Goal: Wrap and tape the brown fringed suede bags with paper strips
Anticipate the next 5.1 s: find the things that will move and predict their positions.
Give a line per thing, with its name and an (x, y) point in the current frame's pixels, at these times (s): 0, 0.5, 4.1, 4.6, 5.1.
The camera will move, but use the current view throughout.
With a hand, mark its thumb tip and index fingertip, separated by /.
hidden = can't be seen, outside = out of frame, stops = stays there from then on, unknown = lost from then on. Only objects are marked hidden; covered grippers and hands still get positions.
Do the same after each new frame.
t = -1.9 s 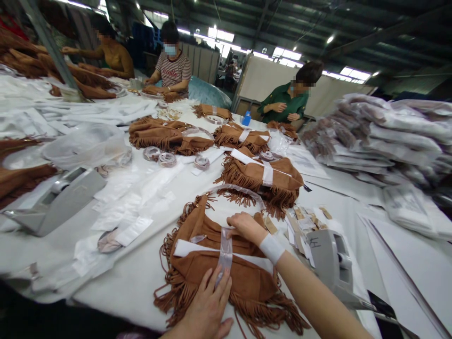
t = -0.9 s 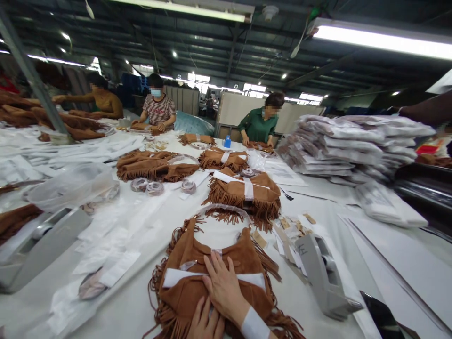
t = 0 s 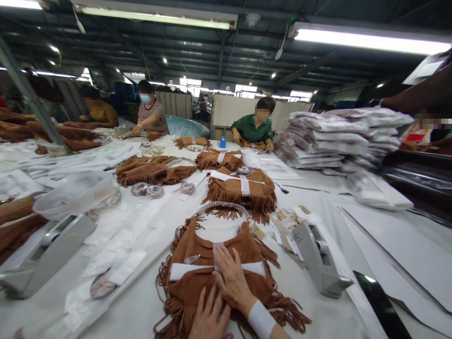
brown fringed suede bag: (216, 270) (218, 276) hidden hidden (226, 247)
left hand: (229, 330)/(230, 300) (186, 326)/(199, 303) unknown
right hand: (215, 275)/(212, 252) (258, 324)/(252, 299) unknown

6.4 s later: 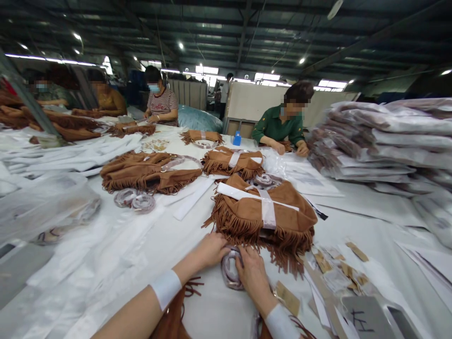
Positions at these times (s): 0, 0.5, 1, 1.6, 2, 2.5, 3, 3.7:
coiled plastic-wrapped strap: (233, 269) hidden hidden (234, 271) (233, 269) (228, 268) (225, 263) (228, 266)

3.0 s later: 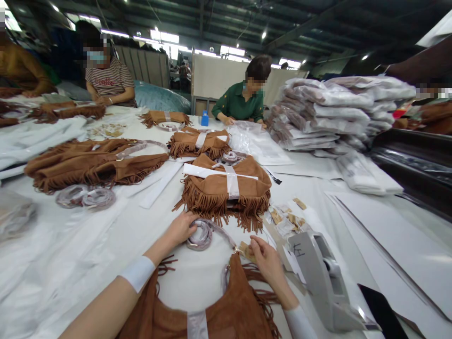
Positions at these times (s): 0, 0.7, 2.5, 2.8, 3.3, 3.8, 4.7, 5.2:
coiled plastic-wrapped strap: (199, 234) (202, 237) (200, 238) (200, 241) (202, 242) (198, 246) (203, 240) (206, 242)
short paper strip: hidden hidden (209, 249) (212, 255) (205, 244) (204, 233) (205, 227) (203, 219)
left hand: (197, 225)/(201, 223) (198, 226)/(203, 221) (198, 225)/(201, 223) (196, 229)/(200, 227) (198, 231)/(202, 232) (198, 237)/(204, 231) (207, 217)/(199, 225) (203, 221)/(205, 211)
right hand: (254, 242)/(250, 238) (260, 255)/(256, 250) (207, 243)/(207, 251) (209, 251)/(208, 258) (203, 236)/(201, 241) (199, 232)/(201, 235) (201, 238)/(203, 229) (208, 226)/(205, 229)

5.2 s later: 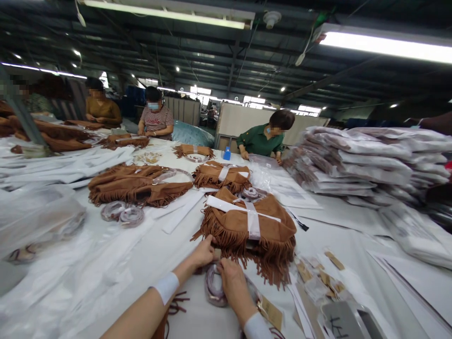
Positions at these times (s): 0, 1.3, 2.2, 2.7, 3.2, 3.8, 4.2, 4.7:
coiled plastic-wrapped strap: (218, 284) (215, 286) (215, 286) (216, 287) (215, 284) (217, 275) (215, 272) (217, 280)
left hand: (216, 258)/(219, 247) (210, 259)/(212, 253) (215, 260)/(213, 259) (216, 260)/(215, 261) (214, 259)/(214, 260) (213, 259)/(214, 257) (212, 253)/(214, 253) (214, 261)/(215, 259)
right hand: (221, 265)/(218, 268) (217, 262)/(215, 267) (217, 264)/(216, 264) (218, 261)/(214, 260) (217, 257)/(216, 261) (239, 254)/(237, 246) (249, 293)/(242, 288) (229, 268)/(225, 263)

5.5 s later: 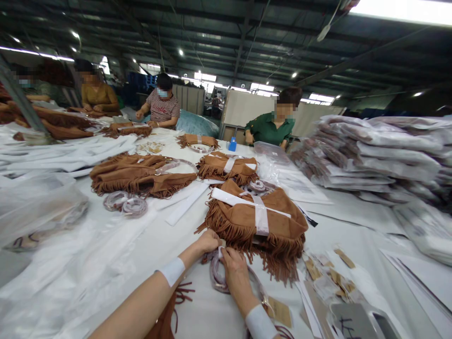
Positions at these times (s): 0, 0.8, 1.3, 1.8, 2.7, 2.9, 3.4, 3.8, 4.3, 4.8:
short paper strip: (221, 248) (223, 252) (223, 251) (224, 253) (223, 258) (222, 258) (221, 258) (224, 259) (217, 262) (218, 262)
left hand: (222, 243)/(219, 248) (219, 242)/(219, 248) (223, 254)/(221, 251) (220, 251)/(222, 252) (218, 257)/(227, 259) (218, 257)/(228, 257) (218, 260)/(227, 255) (220, 262)/(226, 255) (216, 264)/(215, 258) (216, 264)/(216, 258)
right hand: (224, 255)/(220, 248) (225, 255)/(221, 253) (225, 256)/(222, 255) (224, 255)/(223, 253) (225, 252)/(221, 252) (224, 254)/(222, 253) (225, 255)/(223, 255) (226, 259)/(224, 256) outside outside

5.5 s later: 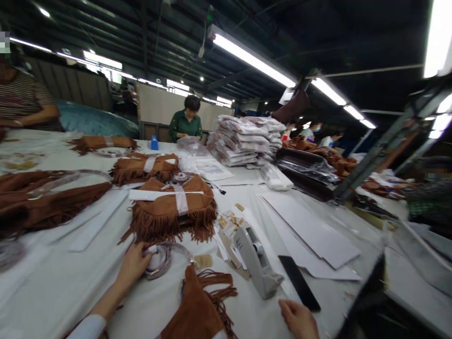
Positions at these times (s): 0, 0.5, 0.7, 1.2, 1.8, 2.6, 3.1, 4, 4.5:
coiled plastic-wrapped strap: (157, 260) (162, 255) (163, 253) (161, 255) (162, 257) (164, 257) (162, 262) stops
short paper strip: (152, 250) (157, 243) (158, 241) (158, 240) (159, 242) (158, 243) (156, 243) (154, 244) (153, 247)
piece of clear tape: (280, 294) (208, 265) (167, 250) (160, 244) (160, 243) hidden hidden hidden hidden
left hand: (150, 250)/(150, 247) (153, 246)/(154, 244) (154, 245)/(156, 246) (157, 246)/(156, 247) (157, 246)/(157, 247) (155, 248)/(156, 246) (158, 245)/(161, 243) (153, 247)/(155, 246) (154, 245)/(156, 246)
right hand: (281, 301)/(285, 319) (209, 267)/(208, 269) (168, 250)/(168, 257) (162, 242)/(161, 253) (162, 241)/(162, 247) (163, 237)/(163, 238) (161, 238)/(151, 231) (158, 243)/(150, 240) (162, 240)/(157, 241)

